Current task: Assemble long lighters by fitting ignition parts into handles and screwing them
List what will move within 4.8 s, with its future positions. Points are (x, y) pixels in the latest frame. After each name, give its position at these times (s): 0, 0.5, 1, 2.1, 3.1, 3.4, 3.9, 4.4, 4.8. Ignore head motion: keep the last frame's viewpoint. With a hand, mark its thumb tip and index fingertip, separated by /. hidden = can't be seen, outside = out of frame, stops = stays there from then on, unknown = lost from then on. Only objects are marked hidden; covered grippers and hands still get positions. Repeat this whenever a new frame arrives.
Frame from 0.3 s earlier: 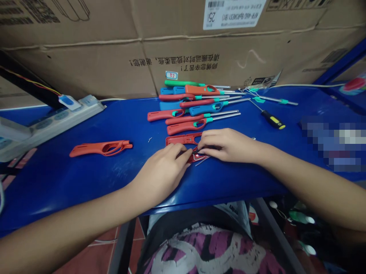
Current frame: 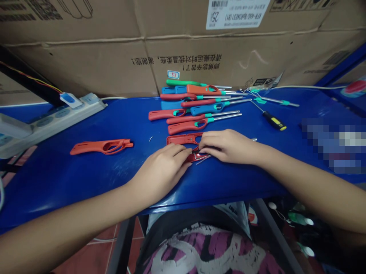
red lighter handle half-shell: (193, 158) (191, 157) (192, 157) (191, 164) (188, 167) stops
left hand: (190, 163)/(193, 154) (188, 163)/(193, 146) (192, 159)/(195, 150) (189, 154)/(191, 157) (194, 156)/(194, 148) (197, 157)/(196, 154) (198, 156)/(197, 159) stops

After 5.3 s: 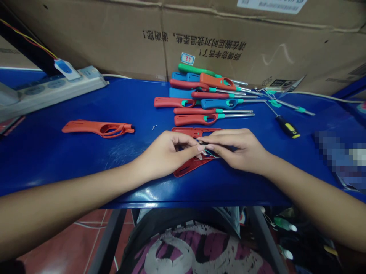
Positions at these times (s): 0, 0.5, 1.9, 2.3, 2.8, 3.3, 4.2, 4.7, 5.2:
black ignition assembly with wires and metal tube: (205, 145) (206, 145) (206, 141) (207, 142) (209, 143) (210, 145) (211, 146) (210, 148) (211, 150)
left hand: (209, 149)/(206, 158) (206, 147)/(203, 146) (203, 137)/(208, 143) (205, 141)/(208, 144) (208, 141)/(209, 150) (205, 147)/(208, 149) (204, 148)/(209, 152) (203, 148)/(208, 152) (205, 150)/(206, 153)
right hand: (209, 147)/(197, 143) (208, 148)/(197, 139) (210, 146)/(202, 143) (210, 145)/(202, 142) (212, 149)/(207, 142) (213, 150)/(206, 142) (212, 152)/(206, 144) (210, 151)/(207, 147) (209, 152)/(205, 149)

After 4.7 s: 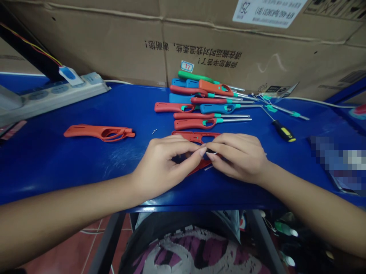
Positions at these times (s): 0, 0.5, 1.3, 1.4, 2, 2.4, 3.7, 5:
red lighter handle half-shell: (200, 165) (200, 165) (200, 165) (200, 165) (200, 165) (200, 165) (197, 167) (208, 170)
black ignition assembly with wires and metal tube: (209, 151) (210, 153) (209, 152) (209, 151) (210, 149) (214, 156) (222, 146) (214, 148)
left hand: (202, 152)/(207, 156) (204, 154)/(205, 157) (201, 150)/(201, 157) (201, 149)/(202, 156) (205, 149)/(206, 158) (216, 155)/(206, 165) (203, 181)/(186, 173) (191, 154)/(194, 156)
right hand: (209, 155)/(206, 150) (208, 156)/(205, 152) (207, 155)/(201, 153) (207, 154)/(200, 154) (210, 154)/(202, 154) (215, 160)/(206, 162) (222, 151)/(211, 150) (215, 152)/(207, 151)

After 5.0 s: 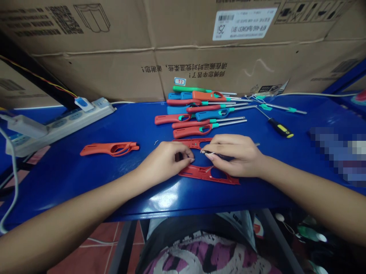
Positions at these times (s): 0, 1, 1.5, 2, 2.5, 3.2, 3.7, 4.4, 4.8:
left hand: (190, 160)/(194, 161) (198, 146)/(198, 141) (201, 151)/(199, 145) (201, 151)/(198, 145) (201, 151)/(196, 147) (201, 146)/(200, 144) (202, 152)/(202, 144) (203, 154)/(203, 147) (202, 156)/(204, 150)

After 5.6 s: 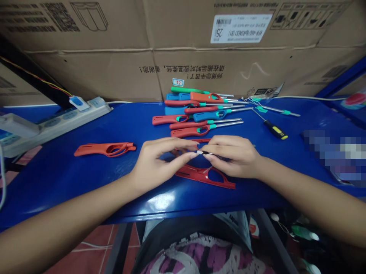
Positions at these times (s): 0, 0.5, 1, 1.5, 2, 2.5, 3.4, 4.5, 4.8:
red lighter handle half-shell: (202, 175) (202, 175) (202, 175) (202, 175) (202, 175) (203, 175) (198, 166) stops
black ignition assembly with wires and metal tube: (205, 152) (204, 158) (203, 157) (202, 155) (202, 161) (205, 149) (204, 159) (201, 158) (201, 159)
left hand: (196, 155)/(199, 148) (202, 158)/(198, 161) (204, 158)/(202, 163) (203, 154)/(202, 162) (201, 162)/(200, 166) (198, 182)/(203, 161) (197, 159)/(199, 160) (192, 165)/(198, 154) (194, 169)/(198, 157)
right hand: (208, 157)/(200, 157) (209, 163)/(201, 161) (208, 162)/(200, 160) (209, 158)/(207, 161) (205, 163)/(207, 169) (209, 153)/(213, 158) (208, 167)/(206, 163) (206, 160)/(208, 162) (207, 159)/(208, 160)

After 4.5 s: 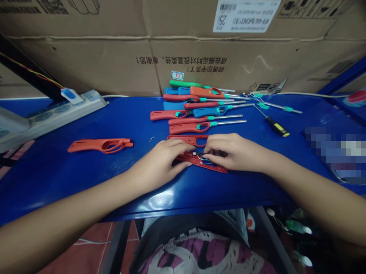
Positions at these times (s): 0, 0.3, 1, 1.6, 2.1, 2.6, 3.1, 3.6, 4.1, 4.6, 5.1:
left hand: (191, 162)/(197, 151) (194, 166)/(198, 154) (196, 168)/(202, 157) (196, 168)/(202, 160) (196, 169)/(201, 159) (196, 169)/(201, 158) (195, 168)/(200, 158) (196, 168)/(201, 159) (196, 168)/(202, 159) (197, 169)/(200, 161) (196, 169)/(198, 163)

